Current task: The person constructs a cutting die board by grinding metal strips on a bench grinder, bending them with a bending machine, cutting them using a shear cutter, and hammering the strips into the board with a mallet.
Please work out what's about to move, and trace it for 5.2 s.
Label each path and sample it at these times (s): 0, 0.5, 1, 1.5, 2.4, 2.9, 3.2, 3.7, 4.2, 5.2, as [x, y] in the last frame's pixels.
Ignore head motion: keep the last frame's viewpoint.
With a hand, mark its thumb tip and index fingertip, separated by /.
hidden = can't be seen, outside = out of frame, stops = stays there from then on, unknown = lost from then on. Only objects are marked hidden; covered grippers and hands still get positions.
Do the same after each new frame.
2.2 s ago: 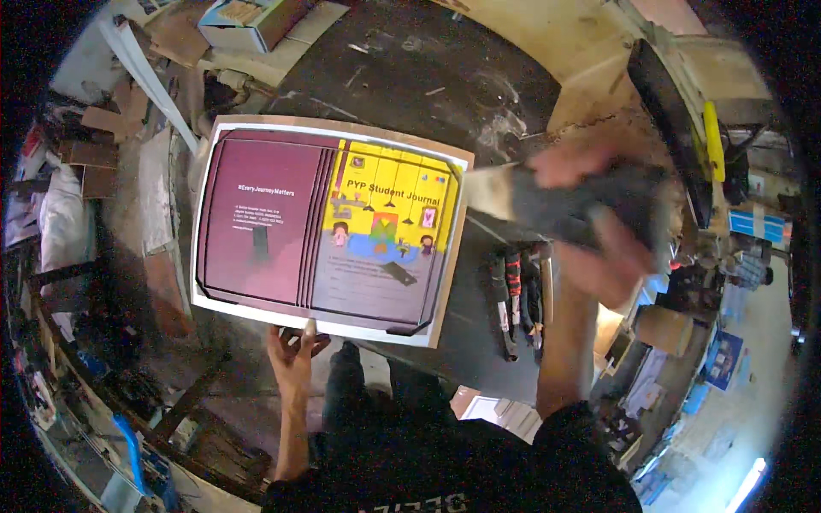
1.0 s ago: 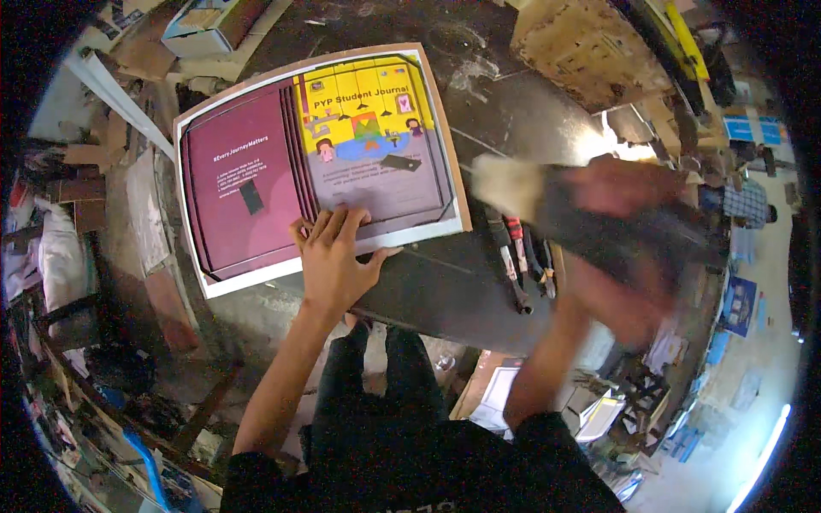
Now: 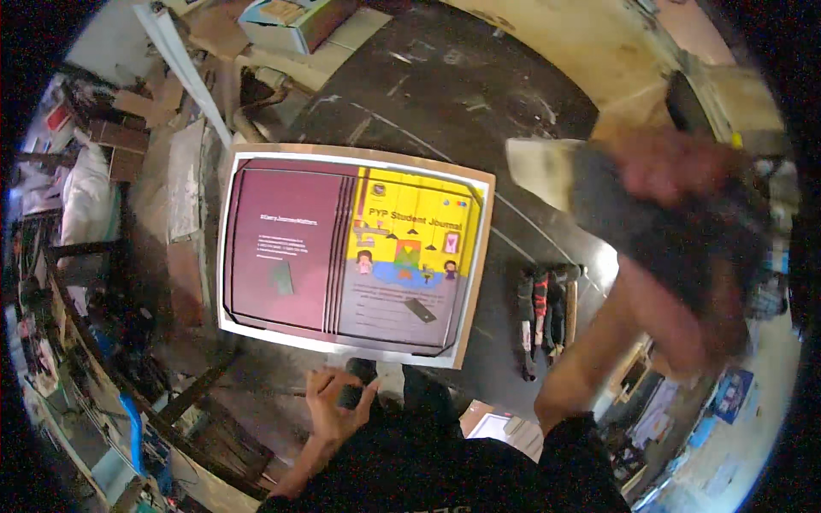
wooden die board with printed journal cover: [349, 254] [335, 252] [350, 248] [353, 270] [356, 277] [355, 281] [349, 286] [342, 271] [334, 251] [346, 251]
black-wrapped mallet with pale tip: [629, 212] [436, 130] [523, 164] [553, 234] [478, 427] [530, 370] [595, 398] [554, 221] [545, 206] hidden
left hand: [371, 386]/[355, 369] [300, 372]/[286, 347] [297, 362]/[286, 341] [299, 378]/[302, 346] [324, 339]/[306, 316] [420, 349]/[406, 308] [376, 387]/[380, 364] [294, 375]/[281, 363] [234, 340]/[240, 318] [380, 411]/[356, 392]
right hand: [576, 222]/[576, 184] [429, 134]/[450, 89] [540, 148]/[532, 127] [506, 195]/[498, 192] [483, 401]/[509, 374] [528, 354]/[537, 324] [564, 497]/[628, 421] [494, 259]/[510, 181] [520, 232]/[550, 184] [505, 225]/[507, 194]

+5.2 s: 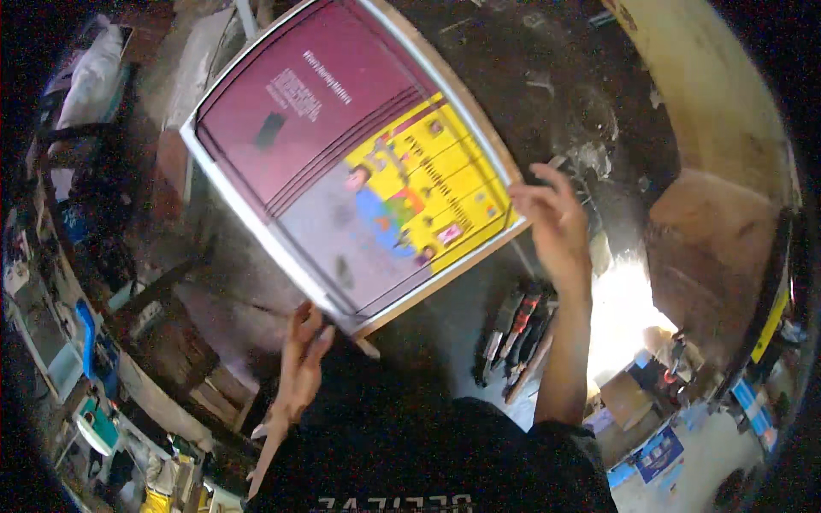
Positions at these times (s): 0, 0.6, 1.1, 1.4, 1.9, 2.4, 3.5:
wooden die board with printed journal cover: [353, 160] [192, 111] stops
left hand: [327, 332]/[309, 304] [271, 406]/[269, 400] [125, 317]/[102, 307] [80, 278]/[88, 283] [124, 267]/[131, 285] [26, 222]/[27, 226] [31, 252]/[32, 263]
right hand: [520, 201]/[534, 172] [411, 279]/[412, 255] [250, 256]/[254, 236] [154, 195]/[165, 192] [121, 35]/[124, 32] unknown

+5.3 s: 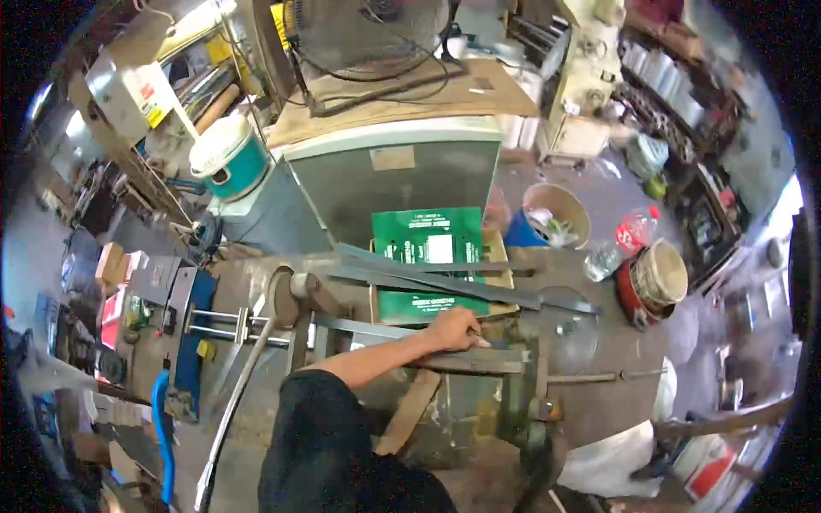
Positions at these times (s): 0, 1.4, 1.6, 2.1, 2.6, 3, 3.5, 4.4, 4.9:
long steel rule strip: [404, 336] outside outside outside outside outside outside outside outside
left hand: [482, 347]/[480, 338] outside outside outside outside outside outside outside outside
right hand: [513, 469]/[525, 460] outside outside outside outside outside outside outside outside

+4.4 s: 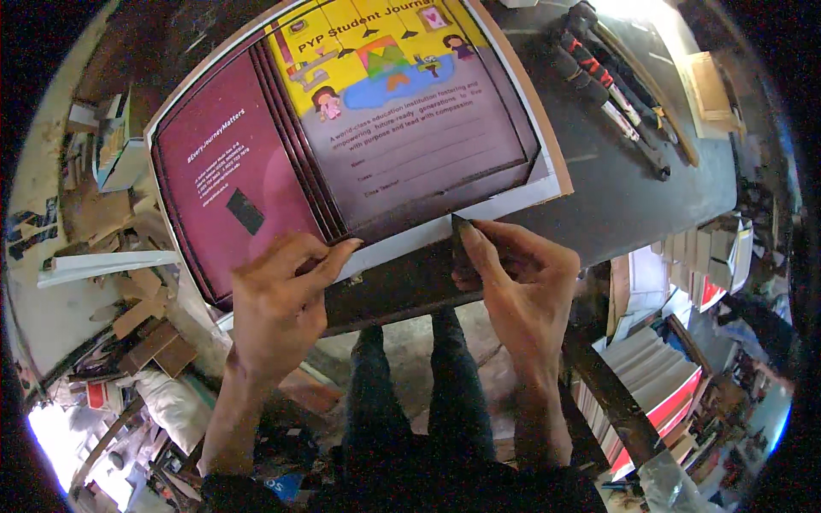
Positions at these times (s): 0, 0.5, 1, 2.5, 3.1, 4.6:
long steel rule strip: [359, 240] [330, 232] [361, 241] [307, 265] [296, 274] [278, 300]
small dark metal plate: [460, 241] [475, 235] [608, 201] [479, 184] [470, 187] [236, 309]
left hand: [311, 287]/[355, 242] [301, 263]/[318, 231] [315, 279]/[356, 240] [274, 302]/[279, 279] [260, 311]/[271, 289] [273, 316]/[281, 292]
right hand: [470, 235]/[471, 227] [452, 227]/[439, 229] [588, 222]/[586, 196] [540, 203]/[508, 188] [535, 199]/[507, 183] [308, 281]/[320, 275]

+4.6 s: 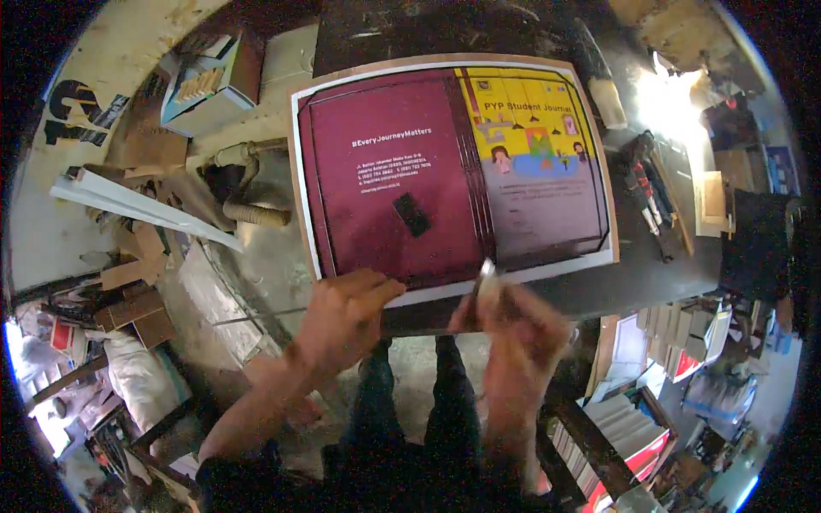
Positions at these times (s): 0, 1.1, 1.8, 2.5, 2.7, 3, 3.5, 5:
long steel rule strip: [391, 298] outside outside outside outside outside outside outside
left hand: [378, 311]/[398, 291] outside outside outside outside outside outside outside
right hand: [475, 281]/[466, 281] [109, 467]/[111, 454] outside outside outside outside outside [201, 498]/[188, 490]

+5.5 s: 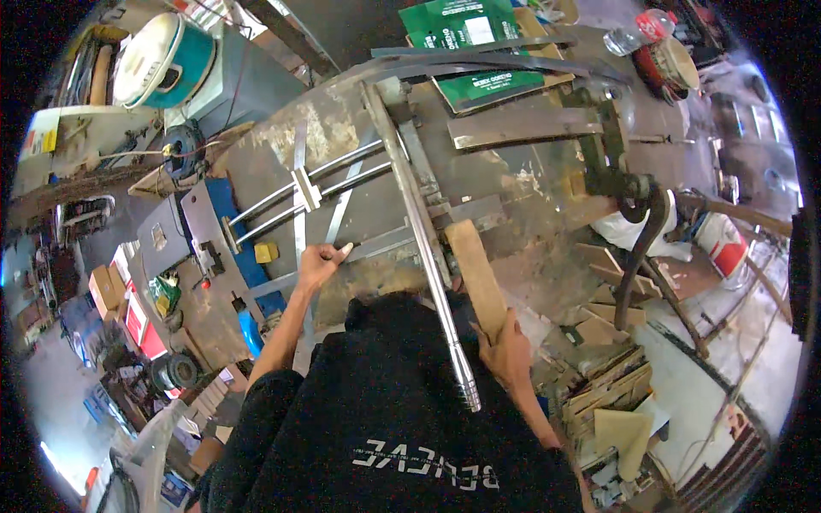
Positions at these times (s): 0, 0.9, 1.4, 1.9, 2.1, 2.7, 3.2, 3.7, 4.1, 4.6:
long steel rule strip: [372, 245] [403, 237] [440, 240] [437, 245] [437, 244] [459, 225] [442, 221] [429, 141] [452, 127] [452, 127]
flat wooden stick: [477, 280] [514, 200] stops
shear cutter's chrome lever: [432, 269] [428, 241] [408, 246] [409, 225] [408, 226] [430, 235] [420, 259] stops
left hand: [349, 249]/[336, 267] [372, 254]/[358, 242] [381, 256]/[368, 255] [378, 260]/[357, 260] [382, 260]/[361, 260] [387, 251]/[369, 249] [374, 252]/[353, 258] [367, 155]/[355, 159] [372, 177]/[349, 160] [529, 229]/[515, 225]
right hand: [479, 332]/[508, 312] [476, 350]/[463, 357] [437, 387]/[446, 388] [441, 360]/[454, 362] [439, 362]/[452, 369] [438, 339]/[451, 345] [532, 199]/[525, 199] [535, 129]/[540, 134] [582, 222]/[584, 226] [621, 272]/[614, 272]

